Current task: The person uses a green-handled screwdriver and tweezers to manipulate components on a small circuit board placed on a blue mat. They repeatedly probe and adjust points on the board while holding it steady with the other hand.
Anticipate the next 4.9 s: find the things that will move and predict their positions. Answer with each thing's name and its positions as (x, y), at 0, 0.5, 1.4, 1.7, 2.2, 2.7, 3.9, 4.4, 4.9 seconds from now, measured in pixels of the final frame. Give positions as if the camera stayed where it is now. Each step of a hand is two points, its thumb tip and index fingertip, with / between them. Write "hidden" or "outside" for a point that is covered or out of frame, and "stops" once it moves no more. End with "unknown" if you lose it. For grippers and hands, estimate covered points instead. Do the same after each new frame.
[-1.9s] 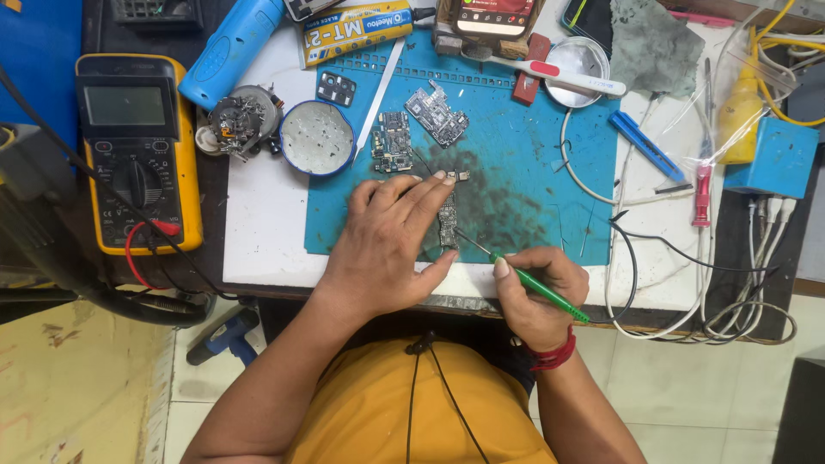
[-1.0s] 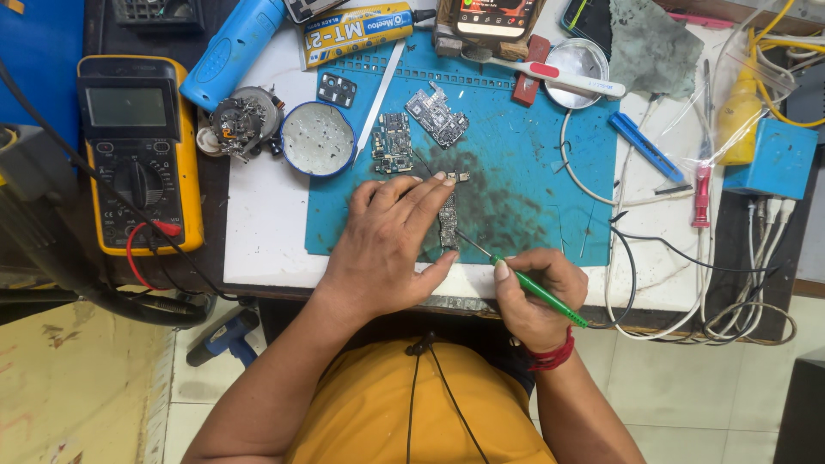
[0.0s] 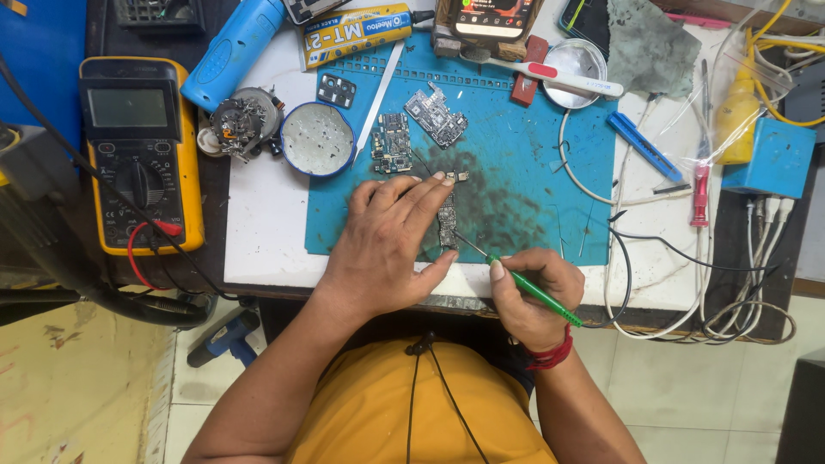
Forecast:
green-handled soldering tool: (521, 281) (526, 278) (519, 282) (519, 282) (519, 282) (519, 282) (547, 260) (566, 293) (521, 282)
small narrow circuit board: (447, 214) (441, 210) (438, 207) (438, 206) (438, 206) (437, 206) (447, 221) (450, 233) (444, 227)
left hand: (451, 257)/(446, 179) (453, 248)/(434, 181) (436, 242)/(441, 221) (437, 241)/(442, 222) (436, 240)/(442, 220) (435, 240)/(441, 220) (435, 240)/(446, 206) (439, 243)/(441, 214) (436, 239)/(426, 220)
right hand: (498, 263)/(510, 264) (507, 259)/(518, 254) (499, 261)/(510, 263) (499, 260)/(511, 262) (498, 262)/(509, 264) (497, 262)/(508, 264) (524, 243)/(531, 236) (540, 265)/(541, 263) (500, 262)/(512, 256)

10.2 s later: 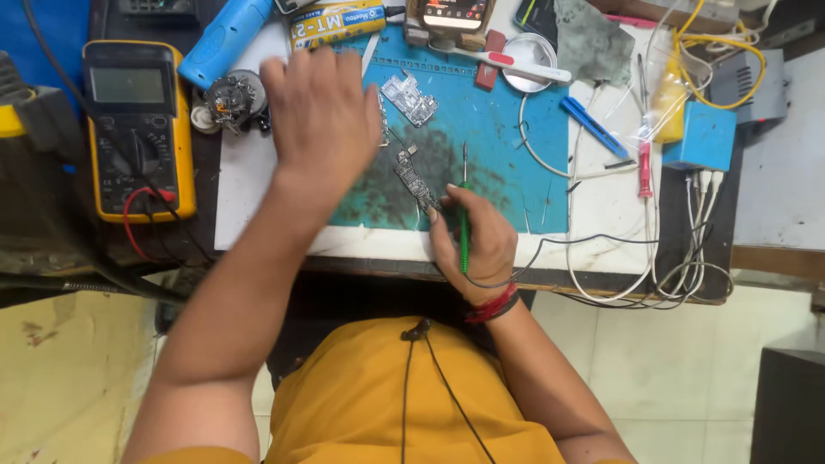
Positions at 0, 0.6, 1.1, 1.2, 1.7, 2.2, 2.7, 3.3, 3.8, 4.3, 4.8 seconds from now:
green-handled soldering tool: (464, 217) (460, 229) (455, 223) (455, 224) (452, 220) (449, 222) (448, 220) (478, 228) (470, 243) stops
small narrow circuit board: (415, 183) (419, 197) (414, 190) (415, 190) (411, 187) (408, 190) (409, 189) (398, 180) stops
metal tweezers: (370, 54) (371, 57) (324, 184) (310, 195) (260, 151) (265, 154) (260, 156) (347, 181) (350, 178) stops
left hand: (371, 104)/(352, 84) (364, 83)/(358, 60) (334, 200)/(325, 186) (328, 204)/(321, 188) (285, 155)/(279, 141) (289, 161)/(283, 149) (282, 162)/(276, 156) (376, 201)/(375, 193) stops
right hand: (436, 219)/(450, 195) (434, 229)/(446, 202) (429, 225)/(440, 196) (429, 224)/(439, 195) (425, 221)/(436, 194) (424, 224)/(434, 196) (424, 222)/(433, 194) (466, 220)/(474, 192) (451, 228)/(458, 226) stops

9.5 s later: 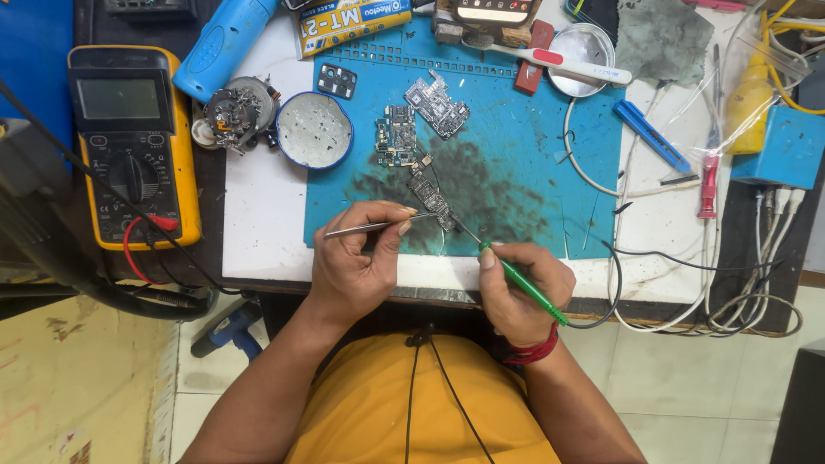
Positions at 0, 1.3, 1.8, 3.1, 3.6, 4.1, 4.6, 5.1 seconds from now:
green-handled soldering tool: (512, 272) (512, 272) (512, 274) (514, 274) (514, 276) (513, 276) (519, 271) (479, 264)
metal tweezers: (379, 224) (380, 225) (379, 225) (380, 225) (380, 225) (380, 225) (380, 226) (362, 223)
left hand: (406, 221)/(403, 215) (406, 221)/(403, 215) (406, 221)/(403, 216) (407, 221)/(403, 216) (407, 222)/(404, 216) (406, 221)/(403, 216) (407, 222)/(404, 217) (388, 219)/(383, 210)
right hand: (489, 252)/(498, 247) (489, 251)/(497, 248) (489, 251)/(497, 248) (493, 251)/(501, 249) (491, 253)/(499, 251) (490, 253)/(498, 252) (493, 249)/(499, 236) (449, 257)/(460, 233)

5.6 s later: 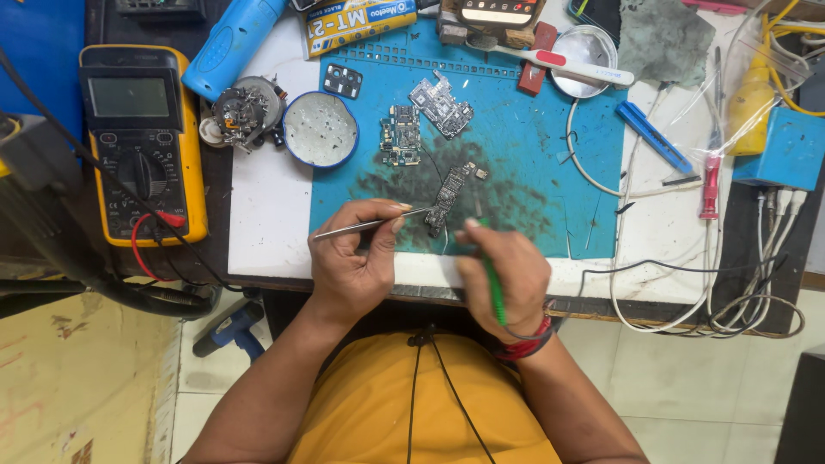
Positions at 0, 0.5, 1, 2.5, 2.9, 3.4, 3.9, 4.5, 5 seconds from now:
green-handled soldering tool: (490, 264) (505, 275) (500, 272) stops
right hand: (464, 255)/(471, 222) (483, 253)/(491, 252) (477, 253)/(486, 251) stops

